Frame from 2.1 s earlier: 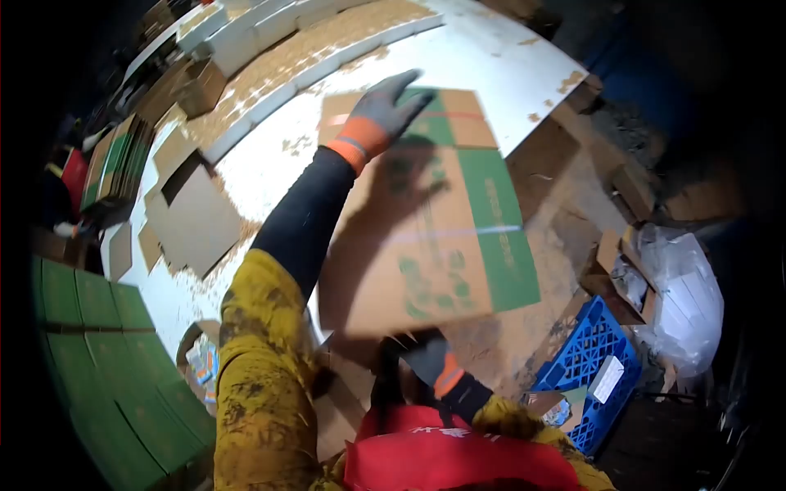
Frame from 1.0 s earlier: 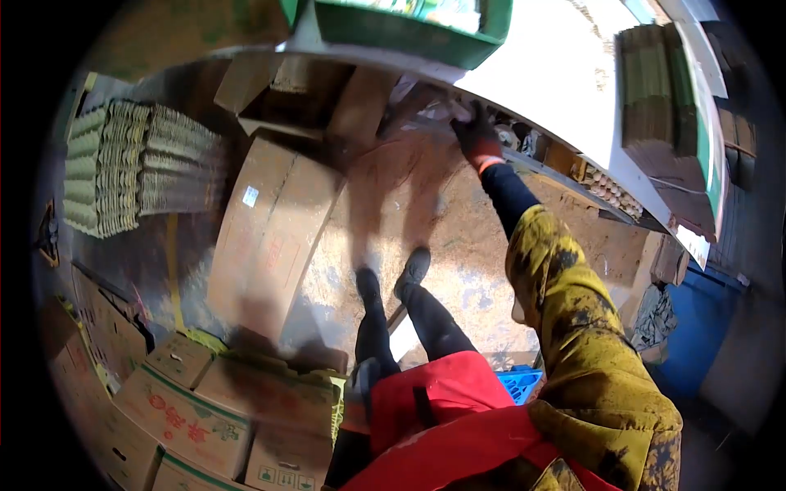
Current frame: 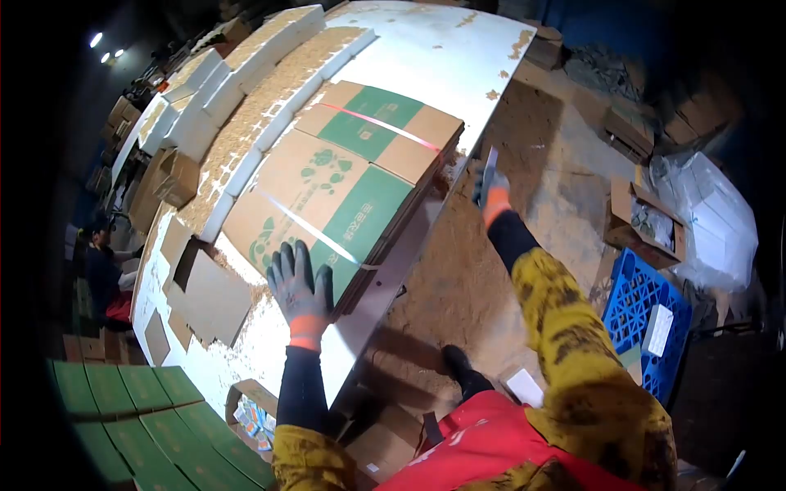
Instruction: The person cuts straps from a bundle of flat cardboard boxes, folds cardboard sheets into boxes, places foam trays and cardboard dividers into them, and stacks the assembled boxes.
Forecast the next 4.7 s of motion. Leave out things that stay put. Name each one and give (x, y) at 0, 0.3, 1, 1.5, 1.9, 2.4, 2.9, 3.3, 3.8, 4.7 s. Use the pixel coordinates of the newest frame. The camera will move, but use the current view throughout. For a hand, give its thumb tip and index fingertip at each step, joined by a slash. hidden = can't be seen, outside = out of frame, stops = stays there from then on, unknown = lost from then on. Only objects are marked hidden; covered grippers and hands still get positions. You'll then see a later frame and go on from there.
bundle of flat green-and-brown boxes: (344, 184) (344, 184) (344, 184) (344, 184) (344, 184) (327, 192) (330, 206) stops
knife: (489, 169) (453, 187) (373, 430) hidden hidden hidden hidden hidden hidden hidden
red plastic strap: (381, 124) (381, 124) (381, 124) (381, 124) (381, 124) (381, 124) (267, 109) (252, 144) (182, 221) hidden
left hand: (322, 270)/(300, 243) (322, 268)/(302, 242) outside outside (367, 450)/(367, 440) (308, 181)/(282, 168) (283, 201)/(248, 198) (273, 207)/(243, 207) (194, 193)/(197, 187) (328, 437)/(320, 432)
right hand: (479, 173)/(471, 177) (438, 215)/(437, 220) (383, 431)/(383, 428) (328, 395)/(323, 380) (423, 379)/(417, 367) (317, 89)/(315, 79) (211, 103)/(206, 109) (205, 141)/(207, 146) (85, 208)/(89, 239) (371, 137)/(362, 117)

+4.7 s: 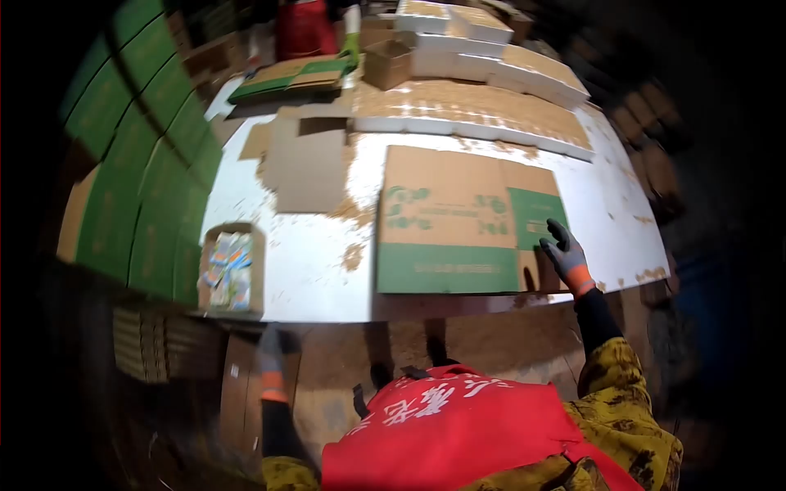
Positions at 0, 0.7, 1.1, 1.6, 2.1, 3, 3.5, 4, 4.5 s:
small stack of flat green-and-brown boxes: (467, 221) (491, 220) (408, 287) (310, 461) (247, 399) (247, 399) hidden hidden hidden
green-and-brown cardboard box: hidden hidden hidden hidden hidden (486, 227) (541, 150) (561, 171) (540, 147)
left hand: (270, 336)/(267, 325) (424, 214)/(416, 222) (327, 382)/(326, 370) outside outside (390, 215)/(363, 212) (504, 118)/(480, 76) (476, 144)/(467, 144) (415, 72)/(426, 60)
right hand: (542, 242)/(550, 223) (577, 224)/(562, 234) (530, 247)/(518, 236) (299, 426)/(304, 417) (270, 399)/(271, 382) (551, 220)/(565, 217) (579, 189)/(575, 179) (592, 162)/(605, 122) (593, 210)/(595, 195)

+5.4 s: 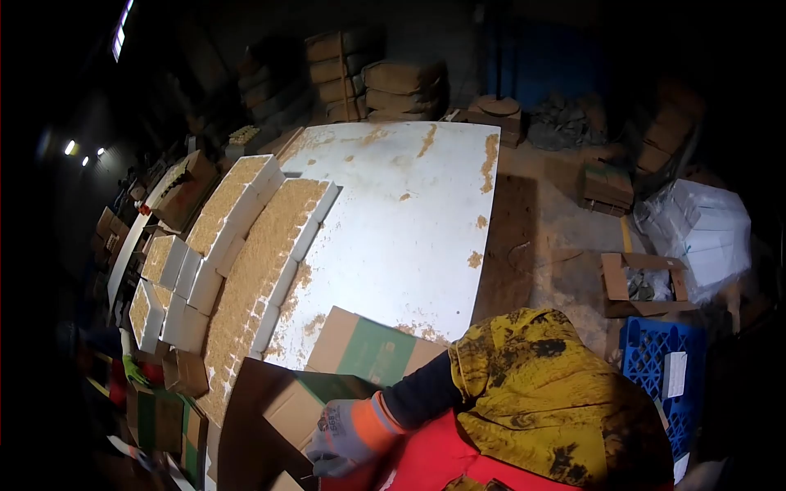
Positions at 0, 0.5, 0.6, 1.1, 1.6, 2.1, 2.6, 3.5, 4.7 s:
green-and-brown cardboard box: (282, 430) (309, 433) (314, 434) (303, 439) (250, 454) (281, 451) (334, 455) (328, 465) (335, 435)
white foam tray filled with husks: (303, 203) (303, 203) (303, 203) (303, 203) (303, 203) (303, 203) (303, 203) (408, 225) (301, 318)
left hand: (270, 446)/(259, 443) (272, 454)/(253, 449) (271, 457)/(250, 451) (251, 477)/(219, 473) outside (230, 489)/(234, 470) outside outside (272, 474)/(264, 470)
right hand: (331, 472)/(328, 457) (340, 430)/(312, 407) (335, 428)/(303, 415) (326, 454)/(306, 426) (285, 337)/(278, 337) (363, 443)/(344, 428) (329, 224)/(329, 216) (450, 243)/(443, 231) (391, 271)/(363, 250)

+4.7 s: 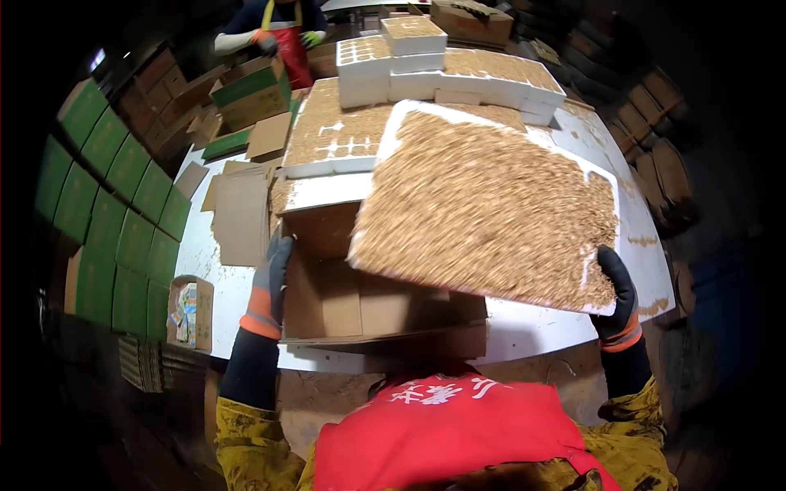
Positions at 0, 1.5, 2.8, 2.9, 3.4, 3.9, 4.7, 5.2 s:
green-and-brown cardboard box: (368, 288) (346, 310) (363, 274) (370, 266) (364, 336) (369, 285) (348, 279) (377, 297)
white foam tray filled with husks: (489, 209) (371, 290) (390, 272) (386, 271) hidden hidden hidden hidden
white foam tray filled with husks: hidden (510, 137) (571, 306) (577, 282) (407, 260) (373, 283) stops
left hand: (287, 240)/(282, 227) (285, 265)/(284, 259) (277, 263)/(285, 250) (279, 264)/(286, 248) (270, 261)/(278, 242) (275, 263)/(274, 242) (237, 259)/(237, 255) (228, 244)/(212, 244)
right hand: (587, 288)/(595, 253) (512, 169)/(524, 155) (595, 352)/(593, 342) (609, 345)/(605, 331) (528, 281)/(515, 252) (427, 298)/(465, 288) (407, 284)/(408, 255) (418, 289)/(414, 256)

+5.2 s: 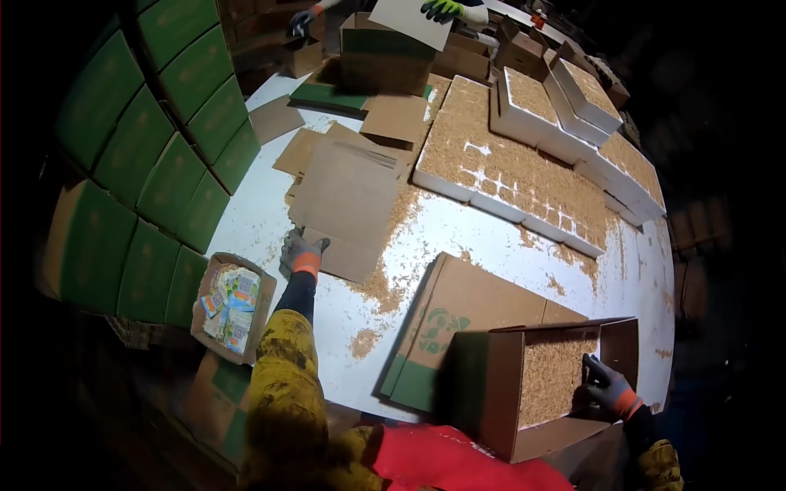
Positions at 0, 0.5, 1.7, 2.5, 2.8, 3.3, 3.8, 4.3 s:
green-and-brown cardboard box: (547, 387) (535, 395) (535, 395) (535, 395) (548, 379) (528, 363) (530, 357) (446, 274)
flat cardboard divider: (346, 211) (344, 216) (613, 277) (603, 382) (563, 388) (556, 378) hidden hidden
left hand: (326, 240)/(297, 229) (293, 222)/(289, 221) (230, 289)/(222, 285) (541, 422)/(545, 398) (514, 404)/(516, 372) (533, 380)/(504, 348) (464, 393)/(455, 367) (243, 370)/(254, 318)
right hand: (587, 391)/(587, 360) (626, 380)/(621, 356) (636, 330)/(643, 306) (615, 411)/(614, 403) (571, 428)/(557, 424) (586, 395)/(587, 371) (601, 385)/(596, 358) (523, 392)/(544, 353)

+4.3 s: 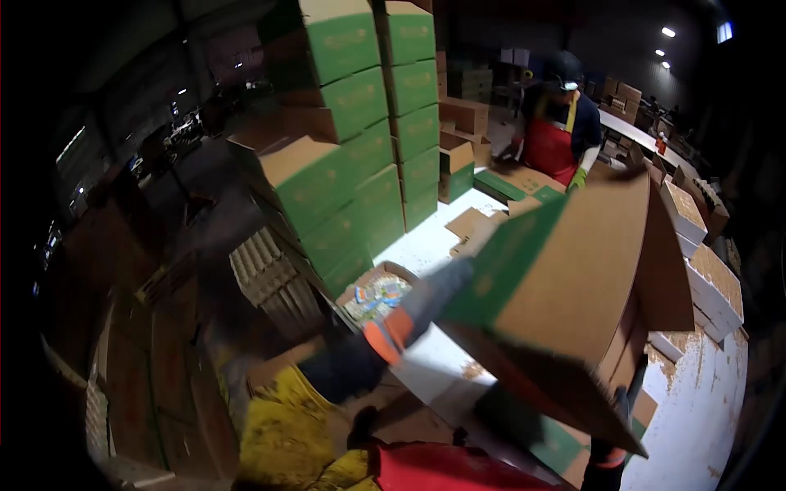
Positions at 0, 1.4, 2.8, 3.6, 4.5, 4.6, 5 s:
green-and-brown cardboard box: (571, 295) (266, 119) hidden hidden hidden hidden hidden
green-and-brown cardboard box: hidden hidden (578, 405) (662, 374) (656, 396) (649, 384) (652, 371)
left hand: (459, 274)/(471, 259) (230, 134)/(236, 129) (508, 368)/(509, 358) (640, 297)/(645, 287) (620, 336)/(622, 320) (616, 377)/(610, 363) (627, 354)/(642, 321)
right hand: (603, 399)/(623, 372) (254, 98)/(266, 79) (634, 435)/(649, 445) (675, 438)/(684, 430) (640, 462)/(643, 441) (649, 437)/(648, 407) (684, 367)/(709, 338)

